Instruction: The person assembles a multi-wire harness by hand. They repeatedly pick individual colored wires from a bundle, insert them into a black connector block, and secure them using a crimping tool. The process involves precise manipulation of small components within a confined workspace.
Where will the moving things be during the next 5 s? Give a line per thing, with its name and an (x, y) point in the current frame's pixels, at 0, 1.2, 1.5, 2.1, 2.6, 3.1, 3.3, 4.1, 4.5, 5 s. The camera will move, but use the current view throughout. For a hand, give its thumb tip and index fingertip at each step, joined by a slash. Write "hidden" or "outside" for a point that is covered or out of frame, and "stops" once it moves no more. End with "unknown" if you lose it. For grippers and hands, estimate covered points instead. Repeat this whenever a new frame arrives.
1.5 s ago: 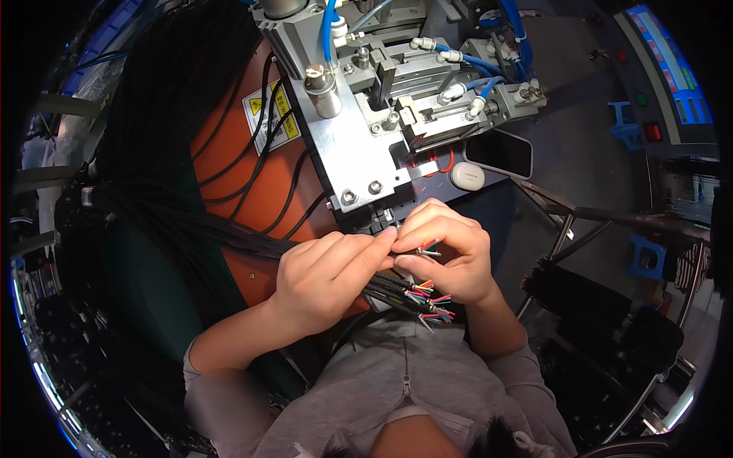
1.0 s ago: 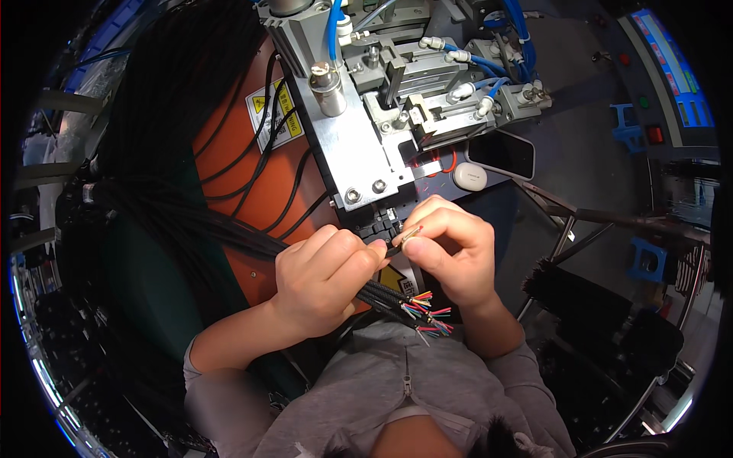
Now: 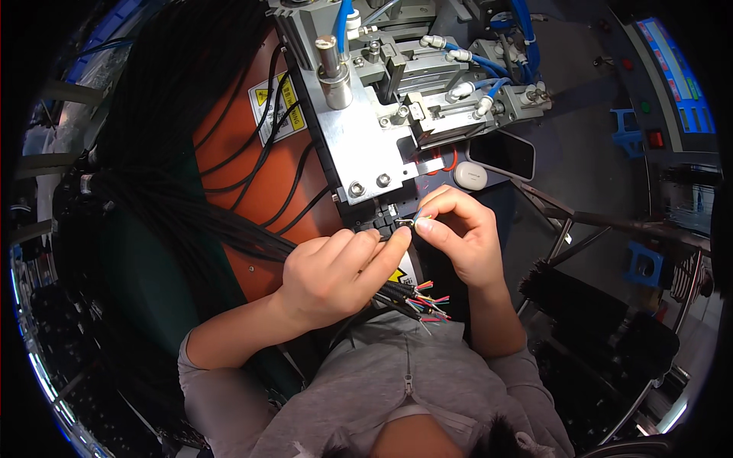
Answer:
left hand: (374, 252)/(398, 224) (354, 239)/(358, 219) (391, 247)/(404, 220) (388, 245)/(380, 234) (375, 244)/(376, 231) (371, 243)/(381, 226) (372, 246)/(392, 223) (366, 233)/(384, 211) (353, 236)/(357, 221) (384, 247)/(385, 225)
right hand: (418, 223)/(420, 222) (409, 216)/(413, 206) (416, 250)/(418, 237) (399, 231)/(402, 218) (406, 232)/(416, 224) (402, 223)/(416, 220) (411, 227)/(418, 223) (398, 206)/(404, 208) (404, 236)/(402, 218) (401, 240)/(416, 219)

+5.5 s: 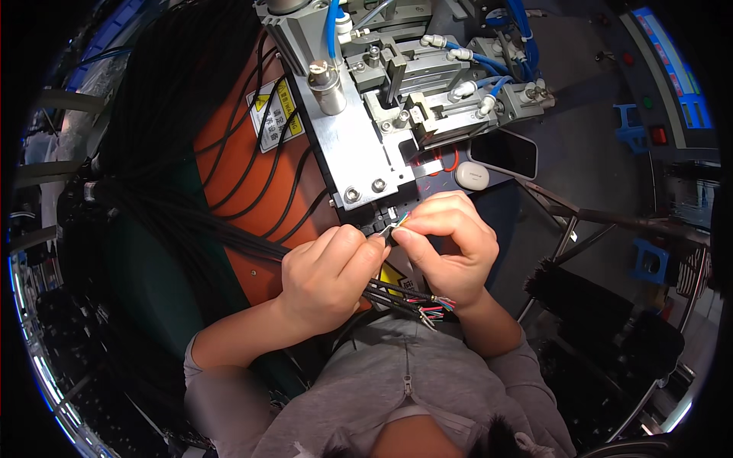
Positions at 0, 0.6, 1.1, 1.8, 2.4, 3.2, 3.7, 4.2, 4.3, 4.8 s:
left hand: (383, 253)/(377, 242) (369, 256)/(383, 226) (368, 249)/(389, 217) (367, 241)/(380, 215) (378, 252)/(402, 224) (385, 255)/(379, 241) (373, 249)/(378, 233) (370, 243)/(393, 221) (368, 241)/(390, 218) (370, 237)/(385, 215)
right hand: (394, 230)/(404, 216) (408, 235)/(421, 228) (407, 216)/(411, 216) (397, 203)/(403, 197) (422, 254)/(432, 237) (388, 252)/(394, 236) (390, 226)/(408, 223) (407, 212)/(410, 205) (407, 211)/(409, 208) (405, 209)/(405, 213)

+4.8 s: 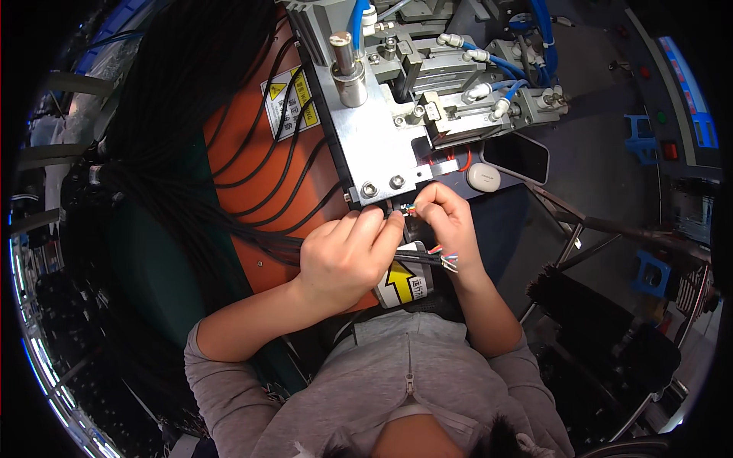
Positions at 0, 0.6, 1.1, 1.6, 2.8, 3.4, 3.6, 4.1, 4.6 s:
left hand: (381, 233)/(396, 212) (382, 244)/(389, 223) (400, 246)/(395, 231) (384, 242)/(393, 225) (376, 232)/(389, 212) (384, 254)/(404, 224) (415, 279)/(424, 241) (392, 250)/(397, 233) (385, 248)/(395, 233)
right hand: (415, 207)/(415, 210) (424, 264)/(425, 250) (409, 240)/(425, 217) (405, 228)/(424, 229) (409, 202)/(414, 205) (422, 281)/(417, 262) (419, 257)/(432, 242) (413, 248)/(424, 209) (410, 229)/(423, 221)

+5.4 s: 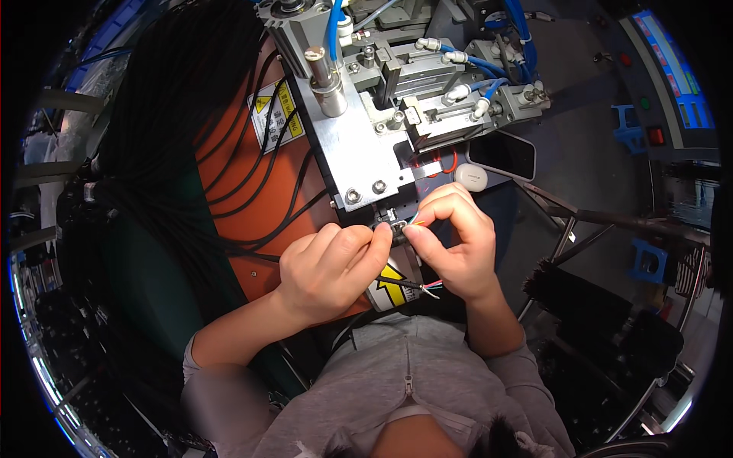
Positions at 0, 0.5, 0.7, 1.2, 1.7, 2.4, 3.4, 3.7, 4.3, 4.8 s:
bunch of black cables with colored wire ends: (246, 248) (248, 250) (247, 251) (247, 261) (245, 261) (238, 257) (246, 262) (246, 261) (247, 274) (250, 274)
left hand: (365, 250)/(385, 225) (367, 245)/(385, 222) (363, 242)/(388, 221) (362, 250)/(385, 224) (368, 241)/(381, 220) (368, 256)/(379, 231) (371, 251)/(378, 234) (369, 255)/(392, 231) (369, 251)/(390, 221) (378, 241)/(387, 220)
right hand: (403, 230)/(418, 225) (407, 229)/(421, 223) (414, 232)/(420, 224) (404, 217)/(410, 219) (402, 209)/(405, 212) (402, 258)/(409, 245) (389, 234)/(408, 234) (415, 235)/(420, 229) (403, 211)/(410, 213) (404, 207)/(407, 201)

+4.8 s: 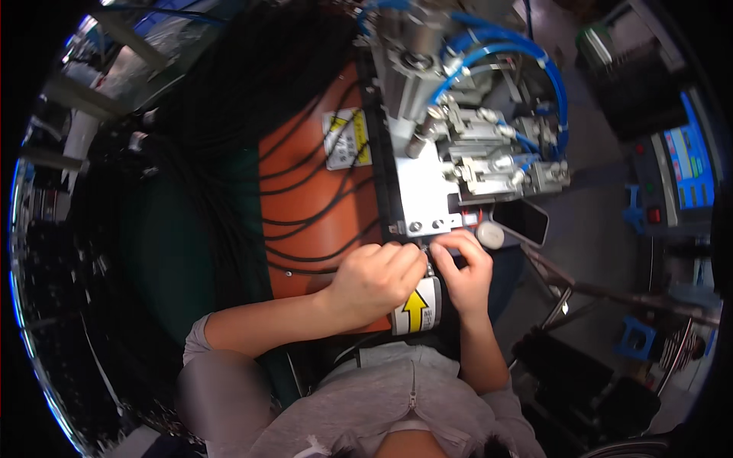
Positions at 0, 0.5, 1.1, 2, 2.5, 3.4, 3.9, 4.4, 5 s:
bunch of black cables with colored wire ends: (292, 270) (290, 277) (281, 284) (281, 284) (281, 284) hidden hidden hidden hidden
bunch of black cables with colored wire ends: (229, 246) (229, 246) (237, 189) (260, 234) (273, 228) (281, 218) (281, 213) (285, 221) (287, 231)
bunch of black cables with colored wire ends: hidden (212, 240) (228, 204) (234, 248) (217, 277) (250, 260) stops
left hand: (408, 271)/(420, 255) (384, 266)/(385, 258) (200, 141)/(206, 146) (230, 197)/(236, 198) (204, 214)/(210, 218) (386, 280)/(407, 265) (391, 281)/(406, 263) (405, 281)/(414, 261) (404, 277)/(410, 268)
right hand: (434, 247)/(437, 243) (460, 236)/(463, 235) (284, 308)/(275, 263) (232, 223)/(230, 224) (243, 207)/(243, 211) (463, 299)/(442, 286) (399, 300)/(409, 274) (420, 279)/(438, 264) (421, 268)/(436, 268)

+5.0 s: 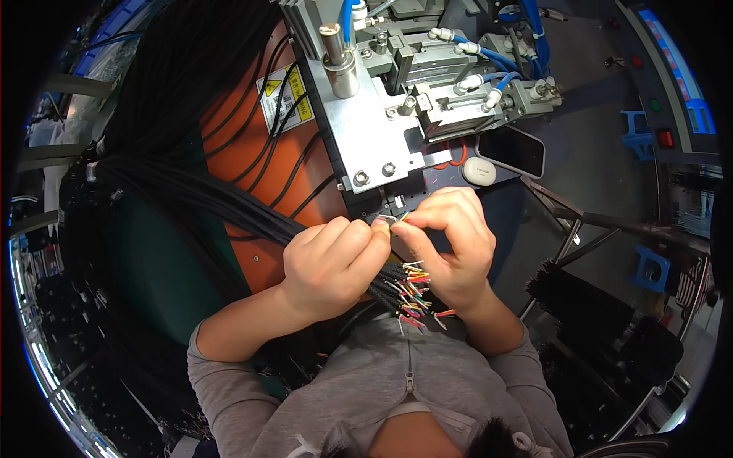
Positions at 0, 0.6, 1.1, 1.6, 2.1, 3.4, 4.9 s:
left hand: (379, 238)/(382, 227) (378, 230)/(400, 210) (383, 223)/(396, 206) (362, 225)/(365, 212) (386, 234)/(387, 212) (370, 230)/(397, 208) (382, 243)/(394, 219)
right hand: (395, 224)/(411, 222) (413, 201)/(418, 200) (410, 199)/(412, 203) (414, 206)/(415, 194) (397, 231)/(412, 213) (414, 205)/(419, 207) (405, 238)/(415, 223)

